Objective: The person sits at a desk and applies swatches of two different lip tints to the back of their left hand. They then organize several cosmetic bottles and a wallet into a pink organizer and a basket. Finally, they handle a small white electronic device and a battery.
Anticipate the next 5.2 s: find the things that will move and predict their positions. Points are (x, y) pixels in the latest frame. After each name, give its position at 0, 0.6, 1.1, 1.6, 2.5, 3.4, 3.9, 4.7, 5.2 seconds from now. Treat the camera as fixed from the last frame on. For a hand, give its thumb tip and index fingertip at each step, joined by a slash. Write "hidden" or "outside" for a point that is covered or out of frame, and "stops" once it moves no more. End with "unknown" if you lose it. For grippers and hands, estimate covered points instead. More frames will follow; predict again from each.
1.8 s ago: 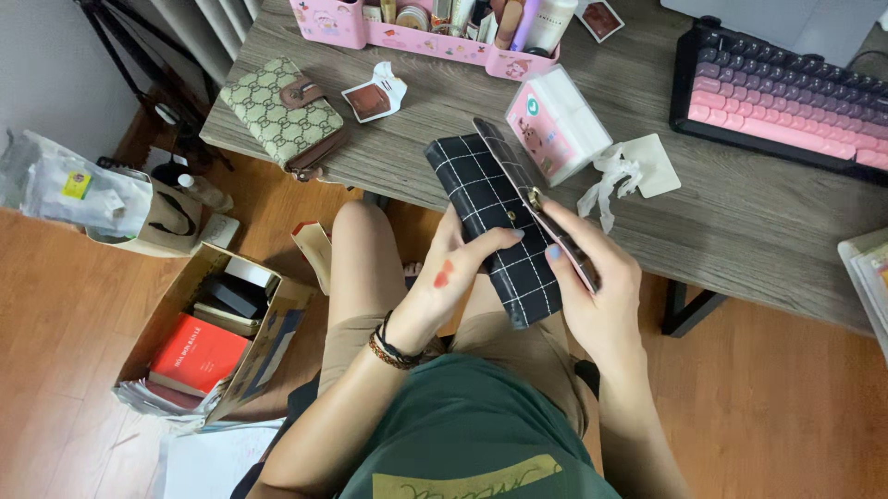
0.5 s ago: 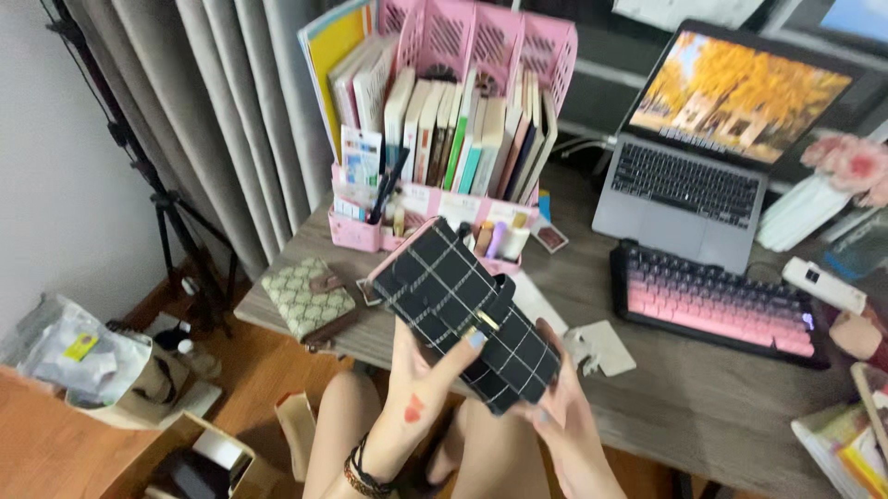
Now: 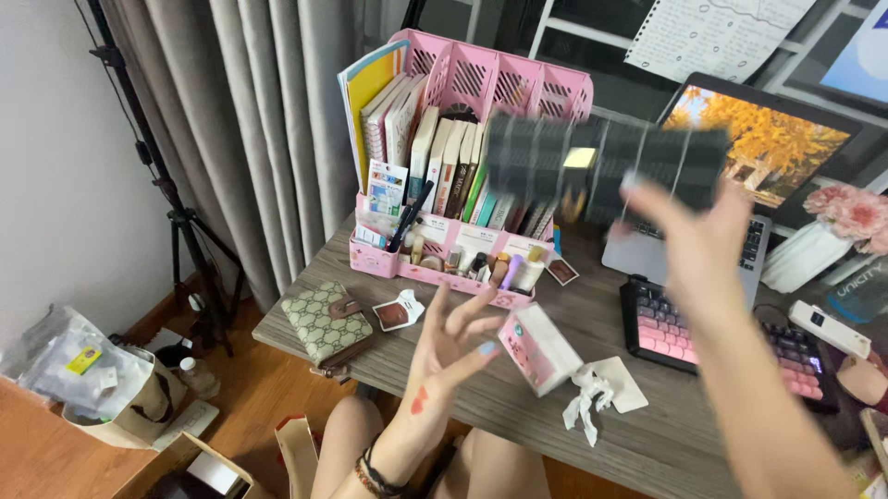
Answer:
black checkered long wallet: (604, 169) (513, 38) (537, 32) (530, 71) outside outside (695, 8) outside (564, 25)
red envelope: hidden hidden hidden hidden hidden hidden hidden (533, 64) outside
left hand: (485, 356)/(447, 277) (415, 364)/(413, 315) (390, 389)/(392, 348) (402, 389)/(406, 350) (522, 62)/(545, 34) (499, 174)/(490, 181) (500, 181)/(491, 186) (501, 59)/(498, 58) outside
right hand: (635, 190)/(666, 167) (526, 16)/outside (555, 12)/(573, 17) (534, 42)/(560, 47) outside (710, 5)/(730, 1) (710, 15)/(726, 16) outside (565, 25)/(597, 26)

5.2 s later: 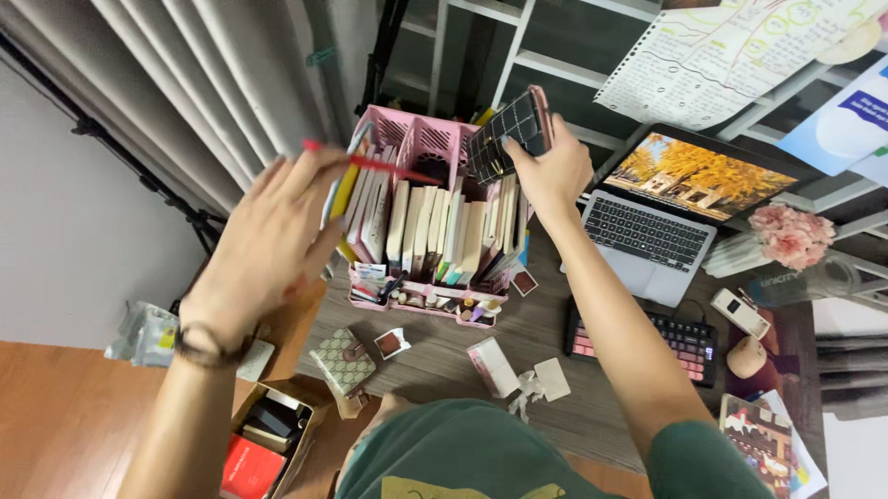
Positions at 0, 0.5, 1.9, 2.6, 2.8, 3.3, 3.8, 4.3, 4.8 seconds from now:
black checkered long wallet: (506, 136) (476, 145) (480, 175) (479, 182) (478, 186) stops
red envelope: (377, 165) (369, 269) (401, 293) (409, 290) (414, 291) (414, 289) (429, 264) (519, 299) (531, 170)
left hand: (341, 223)/(341, 164) (339, 332)/(332, 280) (374, 357)/(368, 308) (381, 353)/(373, 307) (383, 353)/(380, 305) (386, 361)/(381, 307) (406, 332)/(402, 278) (497, 358)/(517, 318) (443, 338)/(463, 291)
right hand: (506, 142)/(538, 139) (468, 154)/(490, 130) (476, 174)/(498, 143) (484, 169)/(493, 153) (474, 179)/(489, 165) (488, 180)/(489, 178) (529, 215)/(530, 198) (528, 328)/(537, 317) (551, 185)/(557, 182)

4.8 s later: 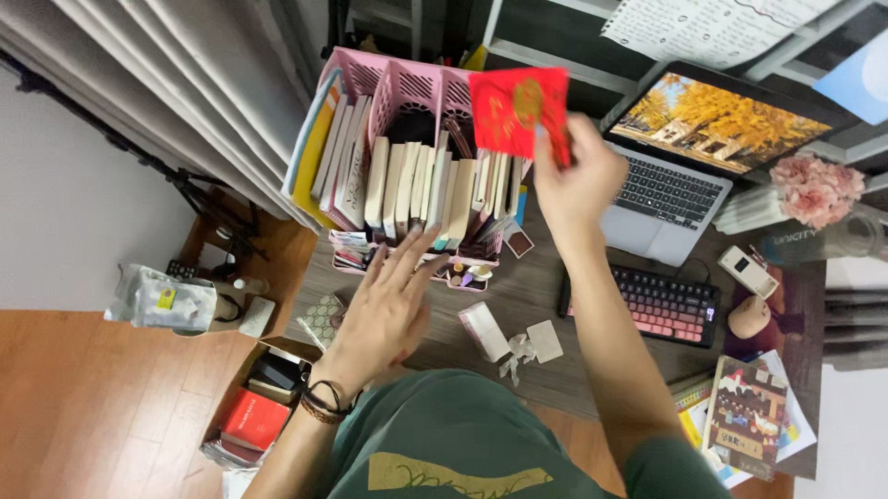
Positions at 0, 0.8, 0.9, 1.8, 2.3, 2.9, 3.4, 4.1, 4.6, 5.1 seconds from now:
red envelope: (519, 114) (462, 119) (468, 117) (463, 107) (471, 118) (466, 113) (463, 116) (464, 111) (464, 121) (469, 140)
left hand: (422, 307)/(442, 256) (419, 304)/(439, 267) (420, 311)/(439, 269) (401, 311)/(416, 270) (401, 310)/(415, 268) (398, 310)/(413, 273) (401, 310)/(414, 269) (397, 310)/(413, 269) (401, 313)/(415, 275) (396, 323)/(405, 282)
right hand: (542, 132)/(549, 127) (481, 129)/(491, 130) (486, 127)/(493, 125) (486, 101)/(492, 93) (493, 114)/(496, 104) (489, 117)/(495, 105) (490, 127)/(492, 115) (491, 121)/(492, 110) (494, 135)/(495, 132) (482, 144)/(495, 126)

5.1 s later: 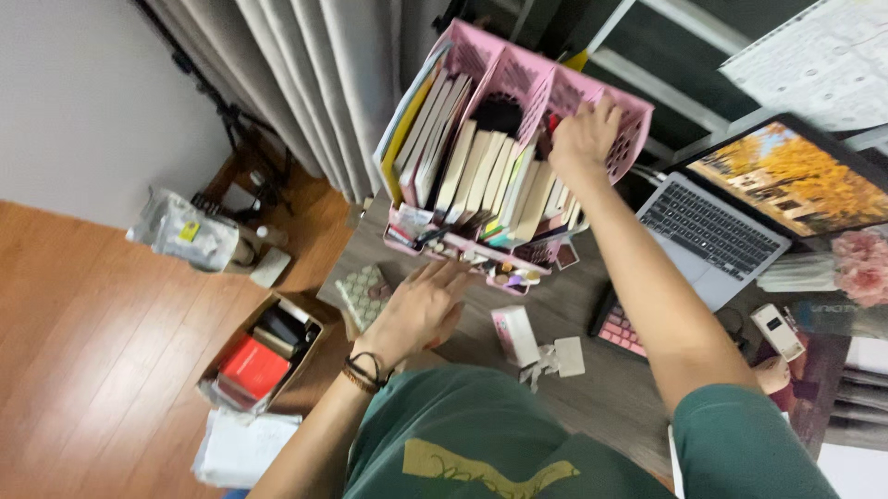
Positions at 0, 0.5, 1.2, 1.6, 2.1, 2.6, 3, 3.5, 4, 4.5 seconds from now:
green patterned wallet with brown strap: (364, 292) (364, 292) (364, 293) (360, 291) (402, 334) (447, 344) (457, 325) (485, 329) stops
white plastic box with pink lid: (515, 335) (515, 335) (515, 335) (515, 335) (526, 335) (563, 342) (614, 355) (621, 404) (611, 392) (634, 396)
white sachet with blue-yellow packet: (565, 254) (565, 254) (565, 254) (565, 254) (565, 254) (565, 254) (565, 254) (565, 254) (565, 254) (571, 234)
left hand: (456, 309)/(476, 271) (381, 299)/(380, 274) (376, 308)/(320, 296) (369, 294)/(329, 285) (398, 338)/(381, 312) (441, 352)/(419, 318) (443, 341)/(431, 301) (447, 337)/(444, 312) (466, 339)/(470, 315) (466, 335)/(464, 310)
right hand: (558, 148)/(576, 133) (574, 162)/(585, 152) (518, 330)/(522, 295) (557, 342)/(566, 314) (515, 355)/(551, 332) (575, 361)/(563, 341) (628, 382)/(601, 351) (626, 418)/(624, 416) (609, 405)/(626, 405) (563, 259)/(587, 242)

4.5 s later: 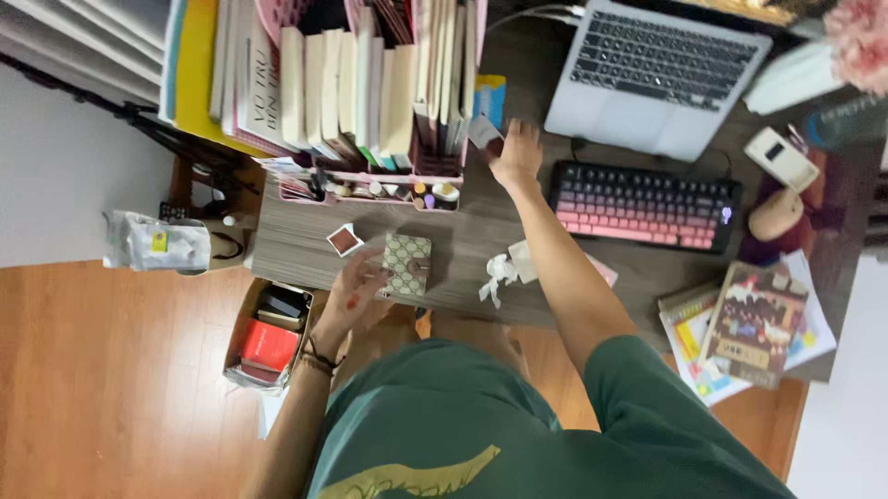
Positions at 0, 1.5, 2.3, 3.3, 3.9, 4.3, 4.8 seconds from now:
white sachet with blue-yellow packet: (487, 122) (508, 146) (475, 271) (460, 251) (432, 299) (428, 312) (434, 302)
left hand: (387, 277)/(383, 252) (381, 276)/(374, 254) (443, 295)/(457, 229) (390, 289)/(382, 258) (418, 316)/(406, 283) (416, 331)/(399, 297) (424, 323)/(393, 285)
right hand: (492, 154)/(511, 124) (503, 146)/(518, 129) (479, 280)/(489, 268) (469, 259)/(473, 243) (441, 294)/(441, 270) (436, 302)/(445, 287) (439, 300)/(448, 263)

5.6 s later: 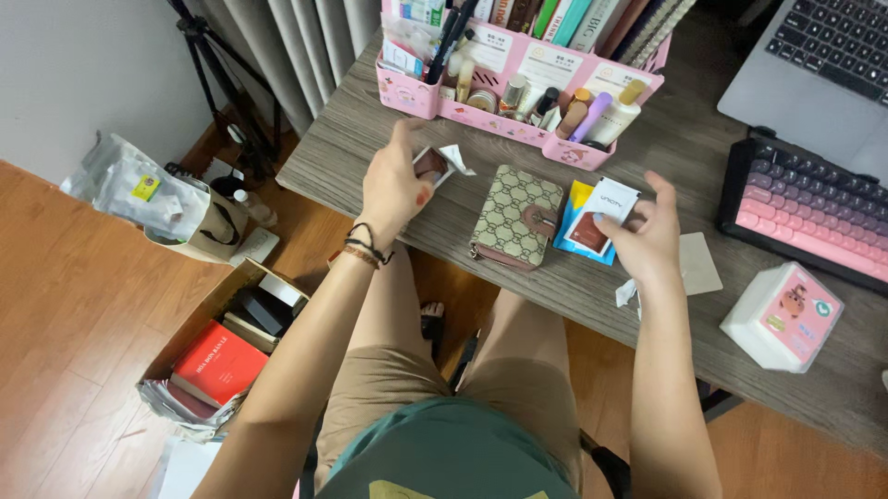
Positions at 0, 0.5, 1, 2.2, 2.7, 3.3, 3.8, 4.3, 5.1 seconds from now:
white plastic box with pink lid: (783, 316) (783, 316) (783, 316) (783, 316) (783, 316) (783, 316) (783, 316) (808, 296) (650, 253)
torn white and brown sachet: (438, 165) (514, 225) (608, 281) (625, 180) stops
white square pad: (698, 263) (698, 263) (698, 263) (698, 263) (698, 263) (747, 238) (621, 199) (632, 194) (632, 194)
left hand: (421, 182)/(419, 122) (513, 240)/(501, 169) (580, 298)/(571, 225) (489, 305)/(488, 245) (486, 324)/(493, 253) (467, 320)/(473, 262) (453, 316)/(464, 260) (471, 322)/(482, 238) (610, 336)/(583, 209)
right hand: (600, 222)/(646, 174) (576, 251)/(596, 211) (600, 321)/(611, 284) (681, 335)/(727, 313) (702, 299)/(760, 262) (758, 256)/(796, 224) (615, 214)/(666, 181) (777, 286)/outside (659, 259)/(781, 183)

